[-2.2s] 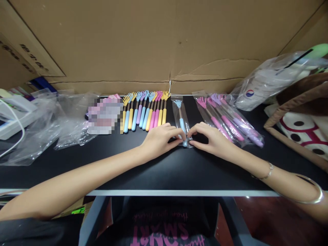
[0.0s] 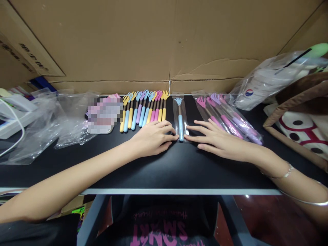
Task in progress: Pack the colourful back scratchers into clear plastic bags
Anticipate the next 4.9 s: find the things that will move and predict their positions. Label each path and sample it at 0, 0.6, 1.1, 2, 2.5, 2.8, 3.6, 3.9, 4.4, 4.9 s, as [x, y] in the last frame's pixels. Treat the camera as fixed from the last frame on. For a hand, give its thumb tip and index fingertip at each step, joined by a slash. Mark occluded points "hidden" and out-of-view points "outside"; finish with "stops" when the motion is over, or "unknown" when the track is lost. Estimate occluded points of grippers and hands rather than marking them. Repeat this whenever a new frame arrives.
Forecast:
left hand: [172, 141]/[177, 139] [174, 138]/[175, 137] [173, 135]/[175, 135] [170, 128]/[171, 128] [181, 139]/[175, 137] [179, 148]/[177, 139] [177, 142]/[173, 139] [176, 145]/[172, 138] [179, 141]/[173, 140] [178, 139]/[174, 141]
right hand: [198, 147]/[183, 138] [184, 135]/[186, 135] [182, 131]/[181, 131] [177, 129]/[180, 128] [182, 134]/[186, 136] [184, 135]/[184, 138] [182, 145]/[185, 141] [185, 139]/[186, 141] [187, 139]/[187, 142] [186, 150]/[185, 142]

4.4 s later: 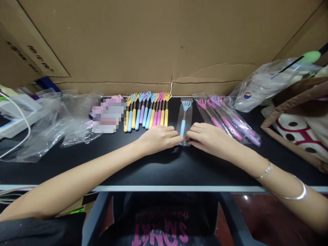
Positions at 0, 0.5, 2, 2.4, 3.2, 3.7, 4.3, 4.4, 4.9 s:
blue back scratcher in clear bag: [183, 122] [184, 122] [182, 122] [182, 122] [184, 121] [194, 120] [199, 121] stops
left hand: [181, 141]/[175, 140] [180, 139]/[177, 141] [182, 141]/[176, 139] [182, 141]/[175, 140] [180, 142]/[178, 138] [177, 136]/[175, 137] [174, 135]/[176, 137] stops
right hand: [189, 139]/[189, 142] [188, 149]/[187, 142] [190, 144]/[188, 144] [188, 143]/[186, 139] [187, 141]/[183, 136] [201, 142]/[195, 138] [209, 143]/[200, 138] [209, 143]/[200, 138] [205, 122]/[196, 115]

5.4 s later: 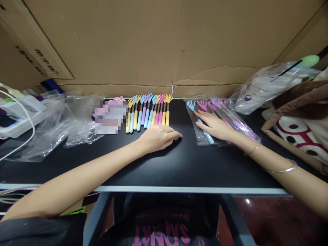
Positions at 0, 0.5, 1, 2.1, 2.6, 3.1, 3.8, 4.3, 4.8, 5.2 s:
clear plastic bag: hidden hidden hidden hidden hidden [45, 133] [49, 132] [50, 126] [61, 74] [171, 108]
left hand: [173, 136]/[180, 136] [174, 137]/[179, 137] [174, 136]/[179, 137] [174, 137]/[178, 137] [129, 108]/[130, 104] unknown
right hand: [195, 123]/[193, 112] [197, 120]/[194, 111] [199, 119]/[195, 111] [185, 137]/[179, 134] [187, 138]/[179, 134] [187, 137]/[180, 133] [187, 138]/[180, 134] [187, 138]/[179, 135] [187, 139]/[179, 134] [190, 135]/[183, 126]

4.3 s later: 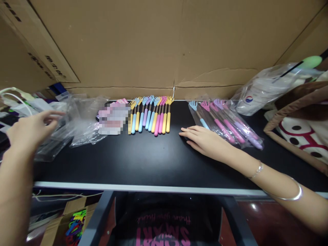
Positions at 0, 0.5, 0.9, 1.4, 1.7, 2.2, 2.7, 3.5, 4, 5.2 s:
clear plastic bag: [57, 126] [70, 79] [169, 109] [207, 136] [199, 135] [196, 139] [196, 141] [191, 132] [193, 126] [155, 95]
left hand: [60, 121]/[61, 115] [68, 87]/[72, 70] [166, 131]/[171, 132] [174, 146]/[180, 146] [171, 143]/[177, 145] [169, 142]/[175, 143] [168, 140]/[174, 140] [155, 122]/[158, 121] [147, 113]/[148, 112] [131, 96]/[131, 96]
right hand: [187, 139]/[179, 136] [188, 140]/[180, 135] [191, 136]/[184, 128] [203, 112]/[196, 115] [210, 105]/[202, 116] [199, 131]/[199, 127] [200, 136]/[197, 131] [203, 133]/[200, 127] [208, 123]/[205, 120] [214, 106]/[208, 111]

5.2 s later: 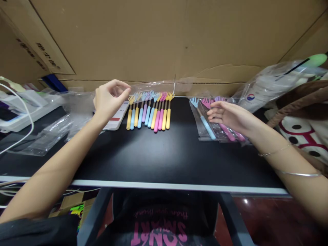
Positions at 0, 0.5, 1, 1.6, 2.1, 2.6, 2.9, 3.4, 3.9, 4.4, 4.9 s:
clear plastic bag: [158, 87] [162, 95] [172, 114] [162, 111] [160, 115] [157, 116] [158, 116] [158, 116] [159, 116] [159, 117] [162, 117]
yellow back scratcher: [169, 111] [169, 111] [169, 111] [169, 111] [169, 111] [169, 110] [169, 110] [179, 111] [193, 100] [221, 94] [221, 105]
left hand: [130, 89]/[130, 90] [144, 103]/[140, 107] [166, 126]/[161, 127] [170, 136]/[171, 133] [170, 142]/[177, 137] [165, 132]/[173, 130] [165, 133]/[173, 131] [165, 132]/[173, 131] [166, 133]/[173, 131] [166, 134]/[173, 131] [164, 134]/[176, 131]
right hand: [217, 103]/[210, 108] [204, 119]/[201, 119] [184, 133]/[177, 125] [170, 121]/[162, 118] [164, 119]/[164, 119] [168, 111]/[171, 109] [172, 116]/[169, 115] [176, 116]/[179, 113] [193, 106]/[193, 101] [224, 101]/[220, 102] [220, 104]/[214, 107]

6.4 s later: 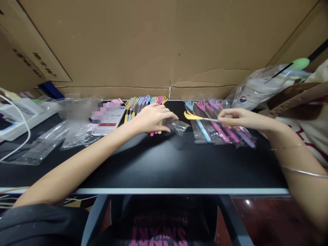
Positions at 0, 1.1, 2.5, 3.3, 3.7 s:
yellow back scratcher: [215, 120] [203, 129] [192, 129] [189, 129] [187, 129]
left hand: [171, 130]/[175, 118] [170, 131]/[175, 119] [179, 133]/[183, 121] [159, 130]/[164, 117] [163, 131]/[167, 121]
right hand: [217, 121]/[221, 124] [206, 132]/[204, 131] [195, 133]/[192, 129] [196, 132]/[194, 126] [194, 134]/[192, 127]

